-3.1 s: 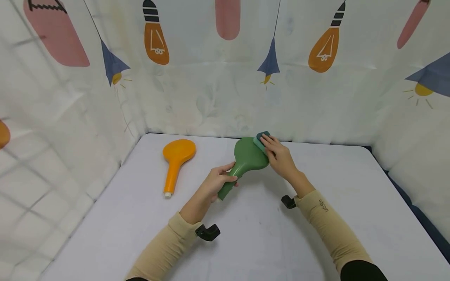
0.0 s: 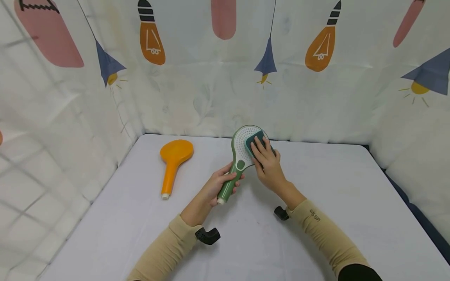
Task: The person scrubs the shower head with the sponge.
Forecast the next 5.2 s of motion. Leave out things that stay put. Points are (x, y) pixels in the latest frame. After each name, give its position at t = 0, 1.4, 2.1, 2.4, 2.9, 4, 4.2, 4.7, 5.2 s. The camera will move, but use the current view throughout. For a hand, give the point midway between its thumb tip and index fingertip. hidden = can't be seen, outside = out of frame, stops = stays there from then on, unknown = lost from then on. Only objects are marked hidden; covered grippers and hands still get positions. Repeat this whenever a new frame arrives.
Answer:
green shower head: (242, 160) (247, 165) (244, 163) (243, 161) (241, 160) (248, 163) (247, 162) (250, 165) (246, 161)
teal sponge: (257, 144) (254, 134) (262, 131) (265, 138) (247, 151) (254, 135) (237, 151) (261, 128) (271, 133)
left hand: (231, 168) (235, 172) (231, 170) (230, 168) (230, 167) (236, 172) (235, 173) (238, 173) (233, 169)
right hand: (246, 152) (243, 143) (250, 140) (254, 147) (237, 163) (241, 145) (226, 162) (249, 136) (265, 137)

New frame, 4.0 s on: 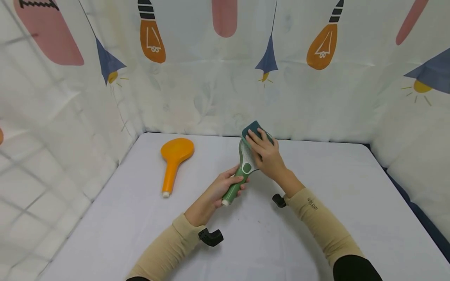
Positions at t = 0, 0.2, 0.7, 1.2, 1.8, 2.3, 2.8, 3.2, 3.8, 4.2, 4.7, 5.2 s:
green shower head: (248, 162) (248, 161) (251, 164) (247, 160) (239, 153) (239, 153) (241, 154) (244, 158) (246, 159) (249, 162) (246, 160) (244, 160)
teal sponge: (255, 133) (238, 150) (261, 127) (272, 132) (262, 140) (249, 146) (252, 145) (267, 133) (254, 140) (268, 131) (252, 145) (269, 137)
left hand: (236, 171) (235, 172) (238, 172) (234, 168) (229, 161) (229, 162) (230, 163) (233, 167) (235, 168) (238, 170) (235, 167) (233, 168)
right hand: (242, 144) (227, 161) (250, 135) (266, 136) (252, 150) (238, 160) (238, 152) (253, 139) (242, 147) (253, 138) (239, 153) (257, 142)

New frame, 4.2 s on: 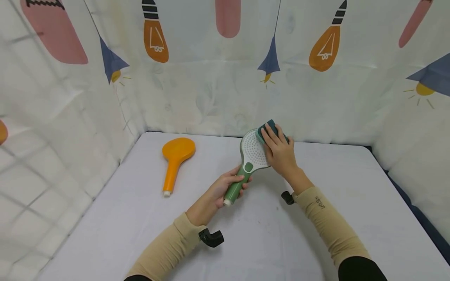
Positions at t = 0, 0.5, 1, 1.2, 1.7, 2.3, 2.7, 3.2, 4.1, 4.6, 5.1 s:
green shower head: (250, 162) (247, 160) (246, 160) (245, 159) (245, 161) (243, 158) (240, 156) (232, 149) (221, 149) (221, 149) (226, 151)
teal sponge: (269, 132) (253, 145) (271, 138) (260, 144) (246, 155) (255, 151) (268, 138) (272, 137) (270, 142) (262, 147) (243, 152)
left hand: (239, 170) (236, 168) (234, 168) (233, 167) (236, 168) (233, 165) (230, 163) (224, 155) (221, 152) (209, 145) (218, 149)
right hand: (254, 138) (240, 153) (258, 143) (250, 150) (235, 164) (245, 159) (256, 147) (264, 142) (262, 148) (253, 153) (233, 159)

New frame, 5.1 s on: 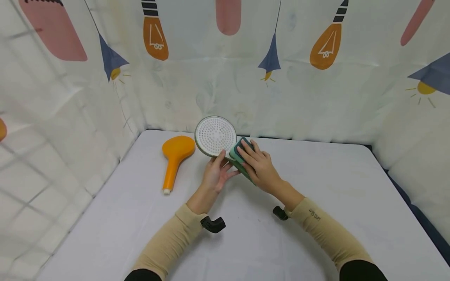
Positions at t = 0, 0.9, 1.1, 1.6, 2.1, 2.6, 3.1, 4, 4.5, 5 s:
green shower head: (226, 150) (221, 147) (225, 150) (220, 149) (222, 149) (220, 146) (216, 148) (216, 152) stops
teal sponge: (243, 151) (248, 162) (243, 154) (241, 162) (242, 159) (238, 153) (247, 168) (245, 171) (236, 158) (243, 169)
left hand: (218, 148) (212, 148) (217, 149) (210, 148) (214, 149) (212, 146) (207, 147) (207, 151) (213, 153) (208, 153)
right hand: (233, 158) (236, 171) (232, 162) (231, 170) (235, 161) (232, 155) (236, 177) (236, 181) (229, 161) (233, 181)

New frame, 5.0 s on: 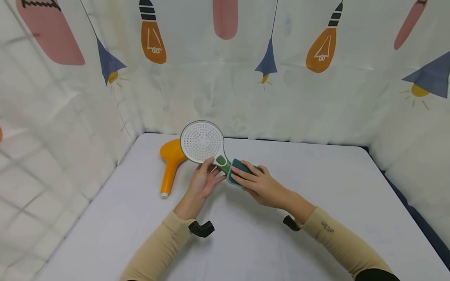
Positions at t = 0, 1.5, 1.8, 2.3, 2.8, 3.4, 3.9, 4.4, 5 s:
teal sponge: (241, 172) (236, 159) (235, 169) (248, 175) (245, 169) (242, 168) (249, 168) (250, 169) (253, 166)
right hand: (231, 183) (228, 164) (226, 181) (240, 186) (238, 171) (232, 180) (242, 178) (245, 178) (247, 174)

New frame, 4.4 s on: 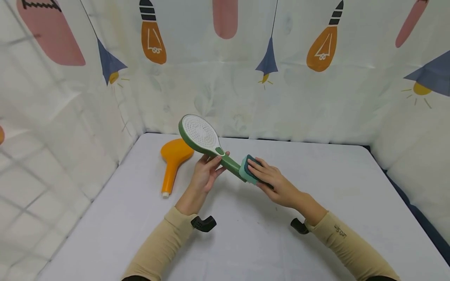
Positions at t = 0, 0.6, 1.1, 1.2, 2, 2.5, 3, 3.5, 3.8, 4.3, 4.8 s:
green shower head: (214, 148) (213, 151) (211, 151) (210, 151) (211, 150) (216, 146) (217, 149) (219, 150) (219, 152) (214, 148) (226, 155)
teal sponge: (251, 169) (253, 166) (246, 165) (246, 165) (245, 162) (244, 160) (238, 164) (242, 161) (237, 162) (248, 167) (241, 156)
left hand: (212, 152) (214, 151) (214, 152) (213, 152) (206, 151) (208, 148) (209, 151) (213, 153) (216, 155) (207, 151) (220, 157)
right hand: (246, 178) (248, 174) (238, 176) (237, 175) (237, 172) (232, 171) (228, 178) (231, 174) (226, 176) (239, 179) (232, 163)

